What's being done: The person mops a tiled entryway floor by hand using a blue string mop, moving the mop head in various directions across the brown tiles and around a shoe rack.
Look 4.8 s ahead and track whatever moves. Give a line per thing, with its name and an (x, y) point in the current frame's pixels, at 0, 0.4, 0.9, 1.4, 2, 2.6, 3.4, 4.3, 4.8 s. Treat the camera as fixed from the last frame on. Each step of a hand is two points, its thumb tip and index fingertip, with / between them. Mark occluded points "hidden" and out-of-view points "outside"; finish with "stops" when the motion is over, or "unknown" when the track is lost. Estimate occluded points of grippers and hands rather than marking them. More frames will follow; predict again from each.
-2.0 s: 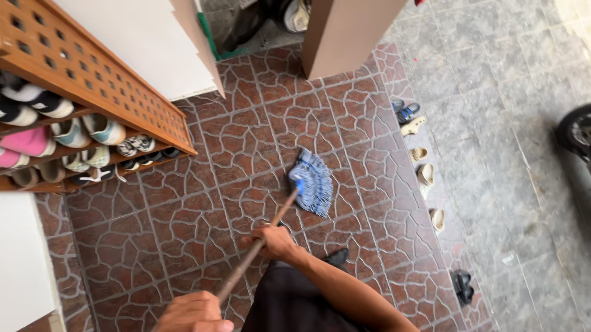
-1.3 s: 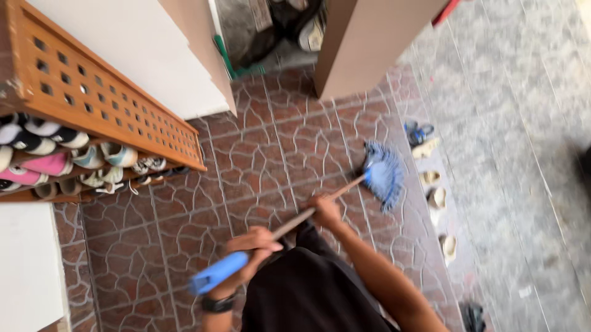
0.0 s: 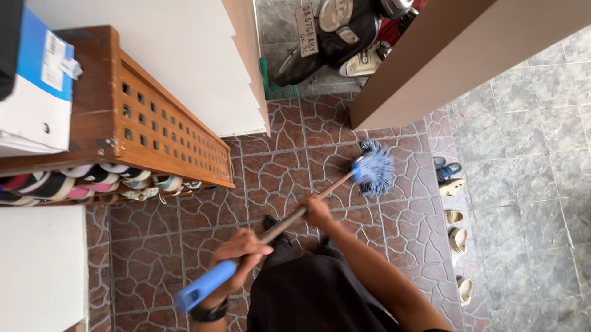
blue string mop: (323, 195) (277, 212) (340, 186) (381, 184) (278, 212) (384, 186) (304, 199) (310, 167) (245, 158)
left hand: (262, 252)/(269, 251) (211, 301)/(217, 292) (285, 238)/(293, 226) (332, 236)/(339, 227) (195, 275)/(204, 258) (321, 209)/(328, 202) (239, 271)/(247, 265) (254, 239)/(258, 233) (213, 243)/(216, 231)
right hand: (299, 212)/(298, 210) (250, 239)/(251, 236) (313, 208)/(309, 203) (352, 197)/(354, 194) (244, 240)/(245, 233) (355, 197)/(354, 191) (277, 220)/(278, 217) (297, 188)/(296, 185) (233, 193)/(241, 189)

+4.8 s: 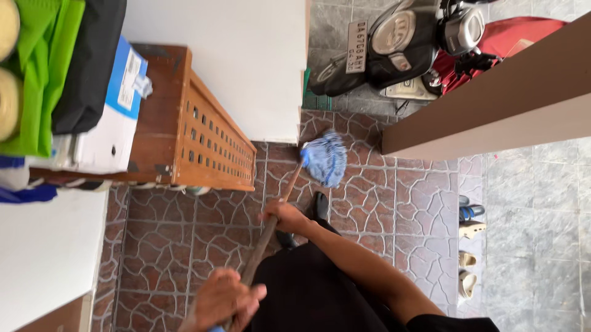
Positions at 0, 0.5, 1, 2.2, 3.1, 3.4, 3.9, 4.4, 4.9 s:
blue string mop: (285, 196) (326, 167) (305, 173) (295, 235) (344, 302) (346, 322) (218, 320) (219, 313) (239, 278)
left hand: (254, 297)/(260, 287) (283, 235)/(286, 227) (271, 259)/(274, 249) (221, 324)/(227, 316) outside outside outside outside outside
right hand: (262, 218)/(270, 215) (315, 193)/(303, 188) (290, 199)/(286, 193) (273, 240)/(276, 238) (315, 287)/(318, 285) (319, 298)/(324, 299) (205, 308)/(206, 304) (203, 306)/(212, 304) (235, 266)/(235, 264)

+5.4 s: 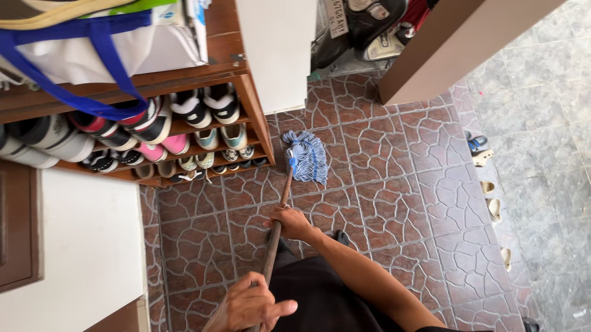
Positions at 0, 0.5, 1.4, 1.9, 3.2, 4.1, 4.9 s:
blue string mop: (284, 199) (341, 202) (292, 244) (374, 257) (308, 325) outside outside
left hand: (282, 309)/(293, 300) (305, 288)/(311, 284) outside outside outside outside outside
right hand: (266, 226)/(273, 223) (310, 224)/(316, 222) (253, 258)/(264, 259) (328, 262)/(334, 258) (261, 317)/(269, 318) (404, 306)/(408, 314) outside

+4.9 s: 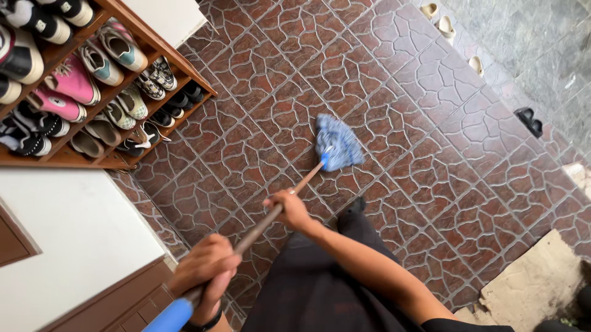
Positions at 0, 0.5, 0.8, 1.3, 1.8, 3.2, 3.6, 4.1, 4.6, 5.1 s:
blue string mop: (298, 188) (357, 205) (415, 183) (406, 209) (361, 282) (454, 286) outside (484, 302) (524, 297) outside
left hand: (235, 270)/(243, 257) (334, 306)/(349, 300) (393, 260)/(404, 250) (384, 312)/(400, 312) outside outside outside outside outside outside
right hand: (267, 210)/(273, 207) (320, 224)/(330, 226) (380, 202)/(378, 193) (366, 214)/(373, 213) (309, 281)/(319, 278) (391, 269)/(398, 267) (351, 325)/(359, 325) (423, 286)/(428, 288) (466, 270)/(464, 272) outside

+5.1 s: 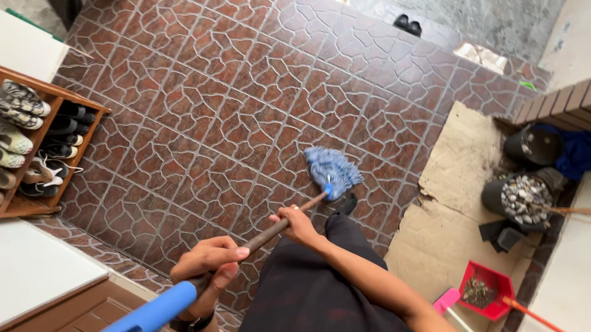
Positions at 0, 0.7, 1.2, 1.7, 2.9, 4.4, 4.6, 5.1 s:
blue string mop: (306, 207) (374, 183) (375, 179) (416, 221) (486, 138) (480, 28) (455, 45) (431, 43)
left hand: (236, 265)/(242, 252) (373, 275)/(386, 270) (364, 267)/(369, 256) (394, 253)/(399, 240) (492, 177)/(500, 170) (526, 54)/(548, 38) (505, 69)/(526, 52) (443, 83)/(452, 72)
right hand: (271, 219)/(282, 222) (347, 195)/(349, 193) (343, 194)/(349, 193) (361, 221)/(368, 228) (426, 155)/(428, 159) (428, 78)/(430, 78) (410, 93)/(416, 95) (403, 83)/(406, 82)

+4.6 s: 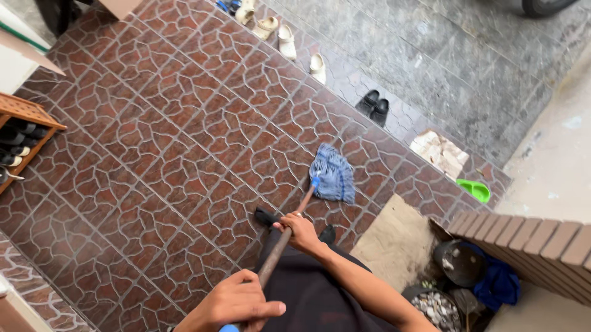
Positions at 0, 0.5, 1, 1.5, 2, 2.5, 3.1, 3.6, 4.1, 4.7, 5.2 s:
blue string mop: (301, 208) (299, 183) (223, 188) (195, 180) (235, 128) (172, 135) (189, 86) (83, 119) (110, 103) (138, 71) (85, 81)
left hand: (269, 309)/(280, 308) (251, 269)/(254, 265) (137, 266)/(134, 255) (114, 263)/(105, 257) (168, 194)/(169, 185) (99, 190)/(95, 171) (108, 126)/(97, 115) outside (11, 146)/outside (46, 104)/(39, 92) (6, 99)/outside
right hand: (276, 227)/(286, 229) (293, 200)/(297, 198) (228, 207)/(226, 207) (212, 211)/(211, 207) (245, 164)/(241, 161) (185, 180)/(183, 174) (215, 127)/(217, 124) (110, 165)/(115, 163) (151, 151)/(145, 146) (168, 116)/(166, 113) (114, 137)/(117, 135)

